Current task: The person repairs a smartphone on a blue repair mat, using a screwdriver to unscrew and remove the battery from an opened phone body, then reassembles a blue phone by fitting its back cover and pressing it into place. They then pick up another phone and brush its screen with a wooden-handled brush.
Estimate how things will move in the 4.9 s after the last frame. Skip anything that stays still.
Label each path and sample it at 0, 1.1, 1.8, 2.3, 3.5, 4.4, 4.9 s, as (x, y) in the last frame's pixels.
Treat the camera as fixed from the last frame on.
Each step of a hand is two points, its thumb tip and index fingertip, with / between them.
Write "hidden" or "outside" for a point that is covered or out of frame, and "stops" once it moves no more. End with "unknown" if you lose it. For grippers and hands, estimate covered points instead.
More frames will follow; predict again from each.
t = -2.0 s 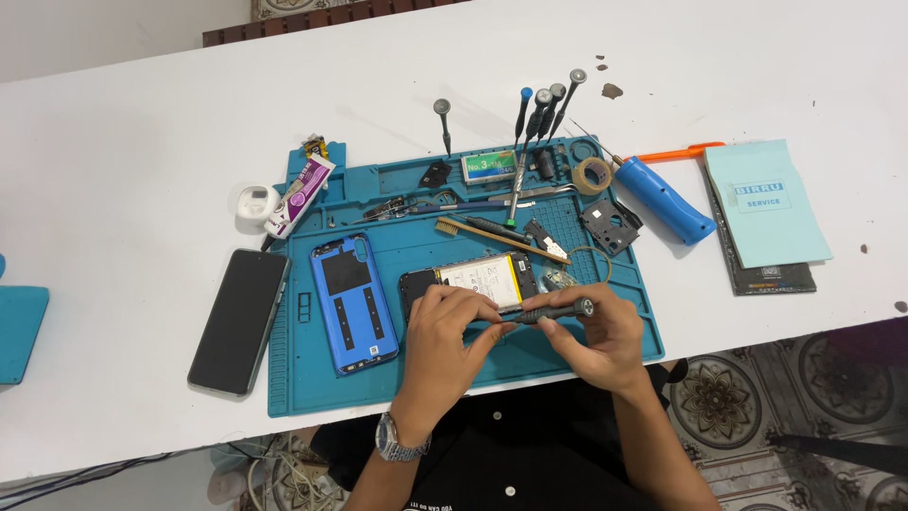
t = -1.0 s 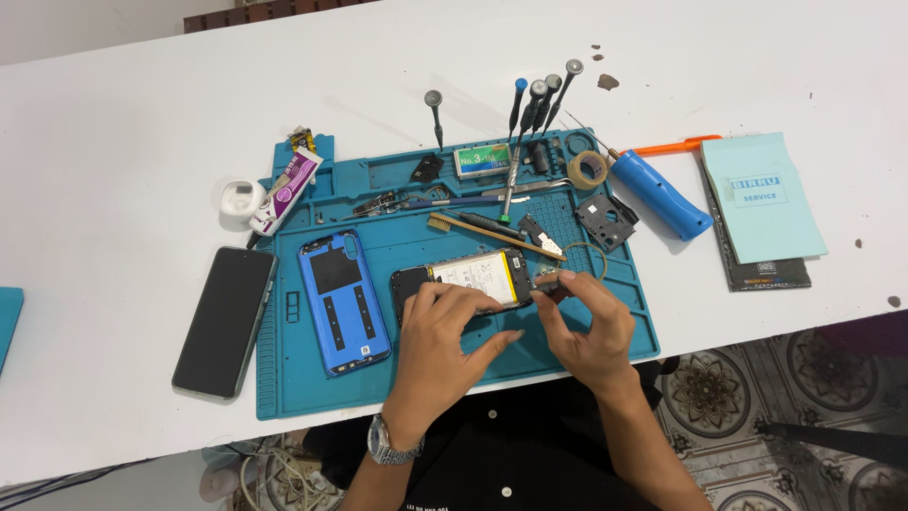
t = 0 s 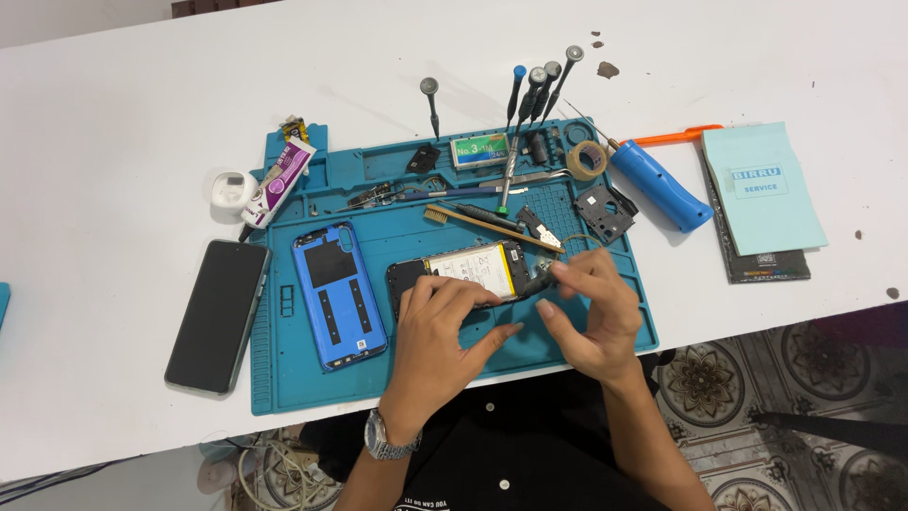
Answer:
black precision screwdriver with silver cap: (548, 277) (555, 292) (561, 301) (611, 282) (553, 281) (541, 279) (540, 287)
opened phone body with exposed battery: (457, 278) (471, 292) (474, 294) (472, 295) (442, 299) (431, 298) (429, 298)
left hand: (519, 336)/(496, 305) (530, 355)/(508, 322) (529, 363)/(507, 330) (530, 368)/(510, 333) (517, 370)/(494, 304) (504, 368)/(483, 301) (501, 368)/(479, 300)
right hand: (542, 303)/(558, 269) (551, 318)/(574, 285) (557, 320)/(569, 294) (615, 284)/(650, 258) (560, 280)/(591, 254) (550, 276)/(577, 252) (546, 285)/(577, 261)

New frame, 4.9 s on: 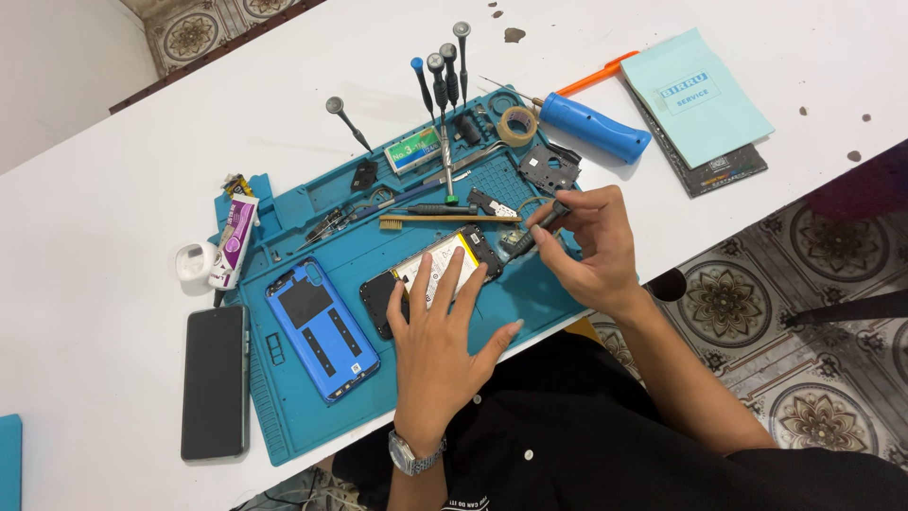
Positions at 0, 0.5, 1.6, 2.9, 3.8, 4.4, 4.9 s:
black precision screwdriver with silver cap: (533, 236) (527, 235) (516, 251) (515, 271) stops
right hand: (539, 233)/(560, 198) (533, 234)/(552, 199) (519, 260)/(523, 233) (532, 263)/(541, 240) (530, 255)/(537, 232) (531, 247)/(540, 223) (530, 255)/(538, 232)

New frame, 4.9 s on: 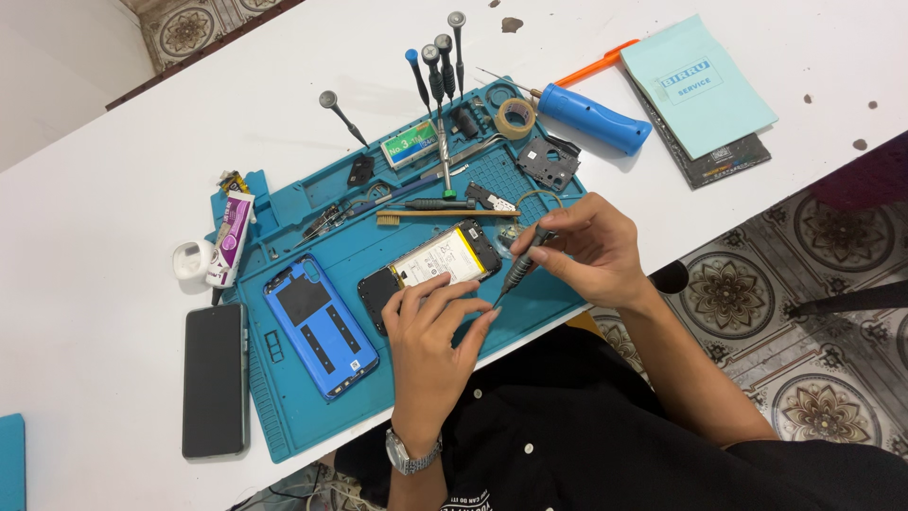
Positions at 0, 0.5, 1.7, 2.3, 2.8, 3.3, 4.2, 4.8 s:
black precision screwdriver with silver cap: (524, 263) (523, 265) (489, 285) (496, 246) (494, 245) (500, 237) stops
left hand: (494, 317)/(485, 310) (495, 318)/(485, 311) (486, 317)/(474, 298) (499, 315)/(473, 284) stops
right hand: (538, 251)/(546, 228) (539, 258)/(547, 234) (497, 307)/(494, 262) (499, 264)/(505, 225) (496, 263)/(500, 226) (504, 259)/(506, 216) stops

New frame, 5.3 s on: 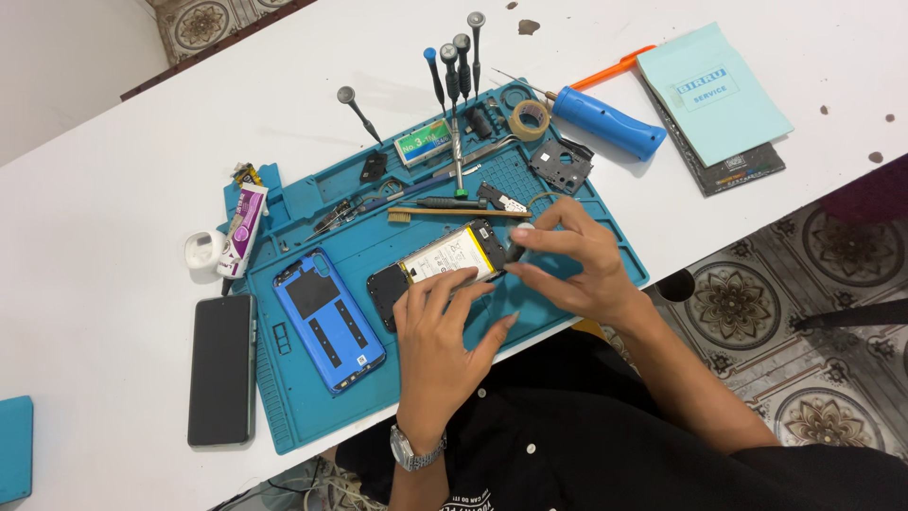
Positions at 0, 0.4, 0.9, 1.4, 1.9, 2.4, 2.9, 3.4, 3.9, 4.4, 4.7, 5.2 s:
black precision screwdriver with silver cap: (516, 247) (519, 244) (535, 227) (550, 207) (532, 222) (531, 225) (547, 216) (520, 215) (522, 213) (526, 209) (528, 209) (514, 220)
opened phone body with exposed battery: (438, 274) (439, 273) (439, 272) (434, 276) (433, 280) (435, 283) (442, 299) (440, 303) stops
left hand: (514, 319)/(489, 288) (516, 321)/(488, 286) (492, 292)/(441, 250) (475, 288)/(429, 253) (478, 292)/(429, 259) (480, 293)/(434, 259) (476, 293)/(444, 272) (500, 302)/(461, 268) (509, 301)/(481, 262) (509, 297)/(487, 255) (506, 301)/(482, 260) (499, 303)/(478, 268)
right hand: (513, 270)/(515, 234) (520, 268)/(523, 238) (532, 242)/(551, 200) (545, 216)/(571, 171) (532, 230)/(540, 187) (530, 232)/(548, 188) (534, 225)/(569, 181) (511, 214)/(542, 177) (516, 209)/(546, 173) (527, 200)/(561, 166) (528, 202)/(563, 167) (510, 215)/(538, 179)

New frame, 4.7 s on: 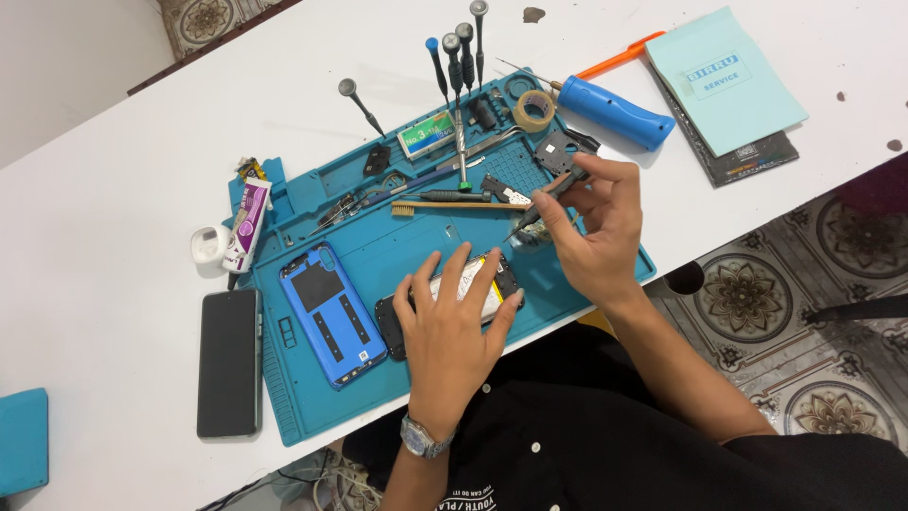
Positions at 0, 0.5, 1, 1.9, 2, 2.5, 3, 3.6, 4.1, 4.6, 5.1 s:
black precision screwdriver with silver cap: (541, 204) (526, 215) (525, 213) (527, 212) (526, 214) (502, 231) (506, 229) (501, 227) (546, 185) (559, 173) (507, 253)
left hand: (518, 297)/(493, 256) (511, 299)/(489, 264) (513, 297)/(490, 260) (512, 297)/(488, 261) (512, 297)/(488, 261) (513, 298)/(486, 260) (514, 299)/(489, 261) (525, 300)/(491, 256) (527, 298)/(493, 253) (524, 291)/(486, 250) (494, 286)/(480, 273)
right hand: (541, 197)/(577, 161) (522, 210)/(551, 173) (524, 205)/(551, 169) (524, 206)/(551, 168) (523, 208)/(549, 171) (507, 249)/(500, 219) (504, 246)/(500, 210) (498, 253)/(495, 210) (534, 199)/(555, 156) (550, 183)/(573, 137) (517, 267)/(521, 224)

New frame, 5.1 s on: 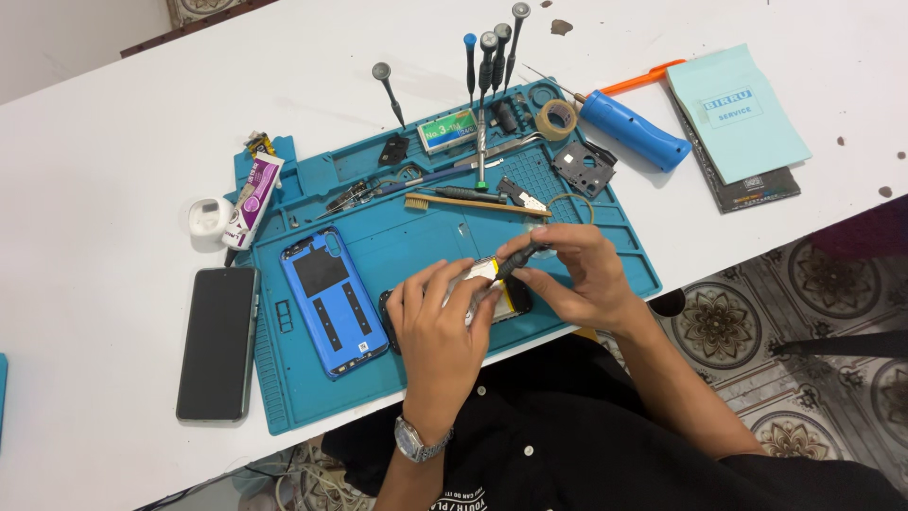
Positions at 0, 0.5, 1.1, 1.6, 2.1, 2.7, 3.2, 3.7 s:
black precision screwdriver with silver cap: (514, 261) (515, 267) (514, 267) (513, 268) (526, 246) (522, 247) (517, 247) (507, 245)
left hand: (496, 293)/(483, 279) (493, 296)/(478, 290) (495, 296)/(478, 291) (494, 295)/(479, 292) (514, 304)/(480, 280) (521, 306)/(485, 280) (540, 313)/(488, 275) (515, 284)/(469, 248)
right hand: (520, 276)/(533, 233) (520, 284)/(536, 242) (519, 285)/(533, 242) (520, 285)/(534, 242) (527, 261)/(545, 225) (522, 261)/(533, 227) stops

